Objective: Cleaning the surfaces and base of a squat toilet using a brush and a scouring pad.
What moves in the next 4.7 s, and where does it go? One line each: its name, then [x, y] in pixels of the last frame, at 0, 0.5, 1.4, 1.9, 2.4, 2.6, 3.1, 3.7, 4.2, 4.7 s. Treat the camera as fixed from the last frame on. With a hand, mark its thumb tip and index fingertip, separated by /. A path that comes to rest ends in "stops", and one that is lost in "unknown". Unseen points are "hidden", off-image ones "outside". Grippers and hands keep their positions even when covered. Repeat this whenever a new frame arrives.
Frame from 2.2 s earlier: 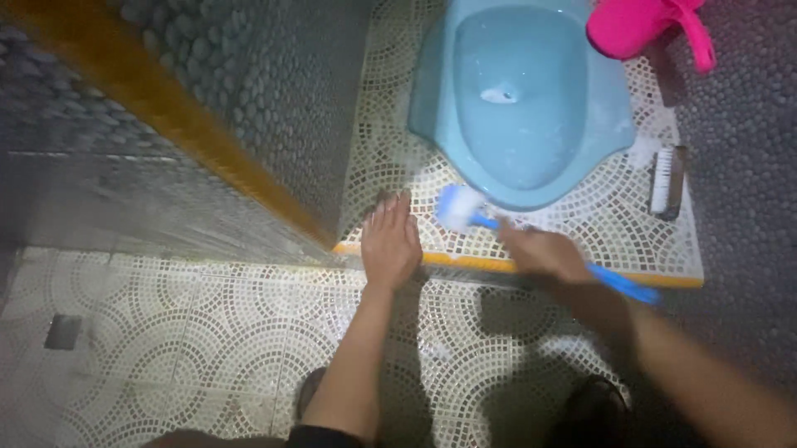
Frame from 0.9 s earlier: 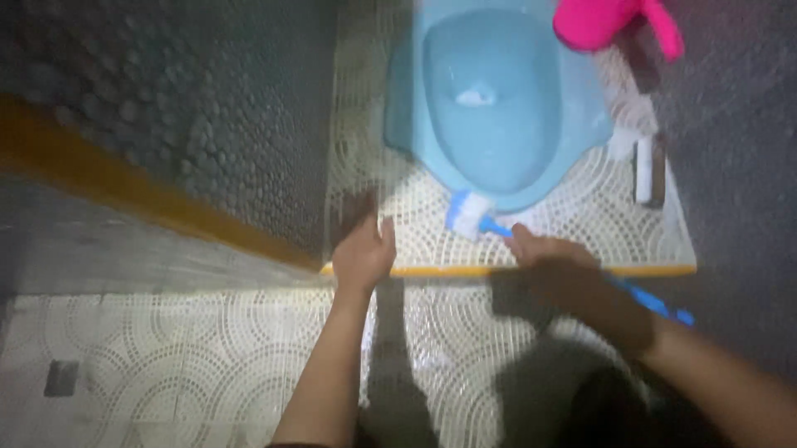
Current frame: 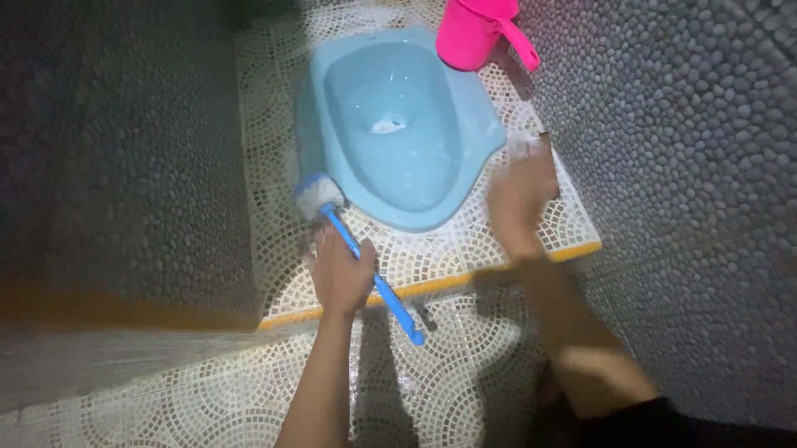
blue long-handled toilet brush: [356, 253] [363, 246] [361, 242] [363, 244] [360, 245] [359, 245] [359, 241] [351, 209] [351, 203] [353, 203]
brown hand scrub brush with white bristles: [540, 165] [490, 180] [479, 155] [470, 184] [438, 169] [423, 153] [394, 135] [351, 147] [340, 116] [341, 135]
left hand: [370, 241]/[337, 220] [368, 236]/[353, 221] [369, 235]/[354, 225] [371, 235]/[355, 226] [364, 229]/[349, 222] [362, 229]/[345, 218] [363, 226]/[340, 208] [355, 191]/[340, 197] [354, 191]/[340, 196] [355, 191]/[337, 188]
right hand: [500, 185]/[513, 182] [476, 195]/[487, 158] [470, 134]/[467, 175] [463, 183]/[481, 161] [434, 179]/[421, 156] [423, 156]/[409, 144] [389, 146]/[379, 131] [349, 155]/[343, 132] [343, 113]/[347, 95] [339, 134]/[346, 116]

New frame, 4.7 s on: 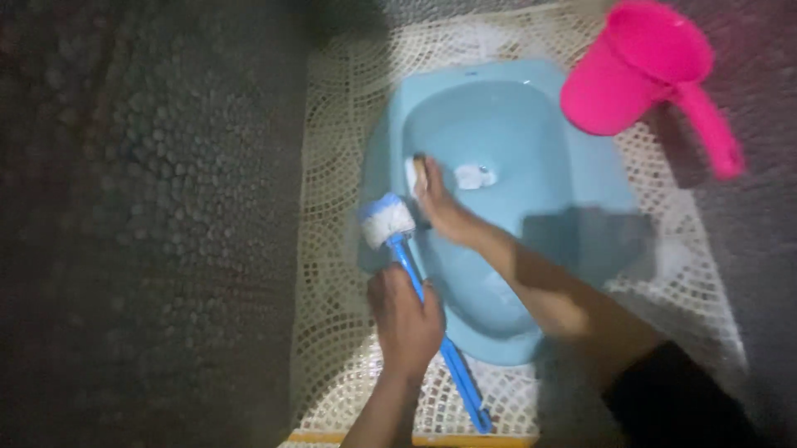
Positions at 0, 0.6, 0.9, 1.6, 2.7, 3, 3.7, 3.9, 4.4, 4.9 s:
brown hand scrub brush with white bristles: [420, 187] [461, 264] [446, 255] [548, 265] [486, 297] [474, 241] [485, 314] [551, 241] [642, 227] [668, 237]
left hand: [430, 286]/[408, 275] [428, 283]/[410, 274] [427, 284]/[409, 278] [432, 284]/[416, 279] [433, 287]/[419, 282] [431, 284]/[415, 278] [422, 282]/[408, 280] [430, 273]/[415, 272] [435, 269]/[421, 266] [440, 270]/[426, 268]
right hand: [417, 186]/[429, 159] [454, 280]/[446, 260] [448, 259]/[441, 237] [545, 259]/[532, 240] [487, 317]/[462, 288] [478, 260]/[470, 233] [479, 332]/[459, 305] [547, 254]/[532, 229] [623, 237]/[641, 214] [637, 242]/[700, 210]

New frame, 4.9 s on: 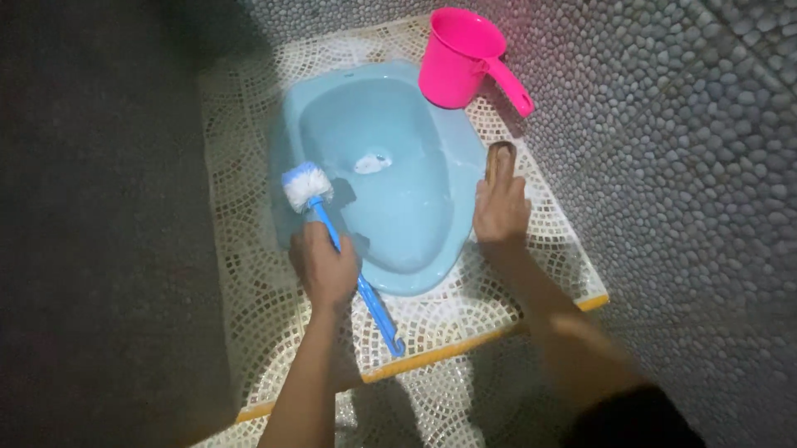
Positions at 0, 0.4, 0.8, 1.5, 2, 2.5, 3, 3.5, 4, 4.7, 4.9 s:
blue long-handled toilet brush: [341, 253] [339, 248] [336, 251] [336, 253] [335, 251] [341, 255] [337, 255] [335, 259] [410, 325] [405, 323] [425, 273]
brown hand scrub brush with white bristles: [499, 173] [515, 161] [501, 152] [507, 169] [514, 191] [541, 232] [554, 264] [548, 246] stops
left hand: [345, 237]/[333, 238] [344, 235]/[332, 235] [341, 237]/[328, 237] [340, 236]/[327, 233] [339, 236]/[327, 241] [344, 240]/[333, 241] [342, 239]/[330, 241] [341, 242]/[334, 246] [440, 321]/[427, 310] [359, 357]/[343, 337] [389, 321]/[369, 317]
right hand: [483, 183]/[511, 149] [495, 172]/[519, 141] [486, 152]/[489, 135] [492, 175]/[495, 155] [502, 188]/[510, 185] [524, 228]/[529, 219] [537, 270]/[545, 266] [514, 236]/[536, 206] [453, 258]/[455, 251] [465, 251]/[467, 252] [477, 207]/[480, 216]

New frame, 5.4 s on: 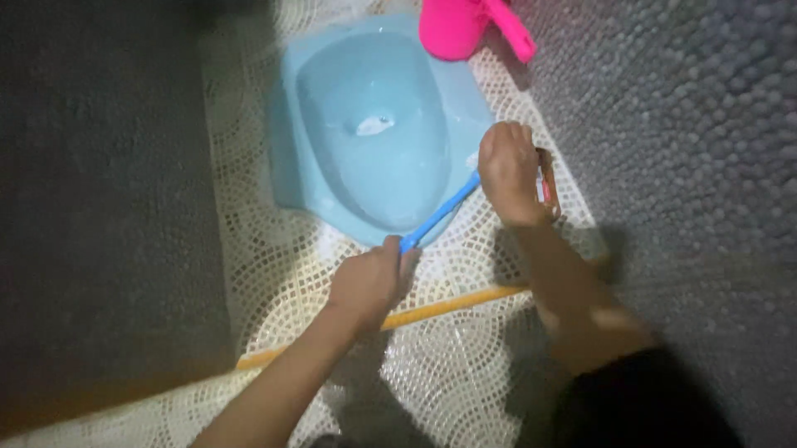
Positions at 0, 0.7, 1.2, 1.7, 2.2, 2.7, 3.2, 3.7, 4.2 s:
blue long-handled toilet brush: [442, 213] [433, 262] [425, 276] [425, 270] [426, 277] [425, 276] [454, 244] [466, 271] [531, 237]
brown hand scrub brush with white bristles: [544, 184] [544, 184] [544, 184] [544, 184] [544, 184] [544, 184] [551, 174] [558, 164] [557, 155]
left hand: [412, 261]/[391, 265] [405, 312]/[392, 308] [401, 323]/[383, 326] [385, 306]/[382, 291] [387, 318]/[384, 297] [383, 313]/[384, 291] [437, 277]/[420, 280] [453, 315]/[440, 305] [473, 242]/[473, 225]
right hand: [489, 141]/[491, 149] [476, 190]/[473, 195] [471, 201]/[475, 217] [477, 201]/[478, 213] [475, 208]/[480, 211] [479, 211]/[481, 222] [522, 158]/[522, 146] [539, 163]/[555, 135] [521, 230]/[537, 185]

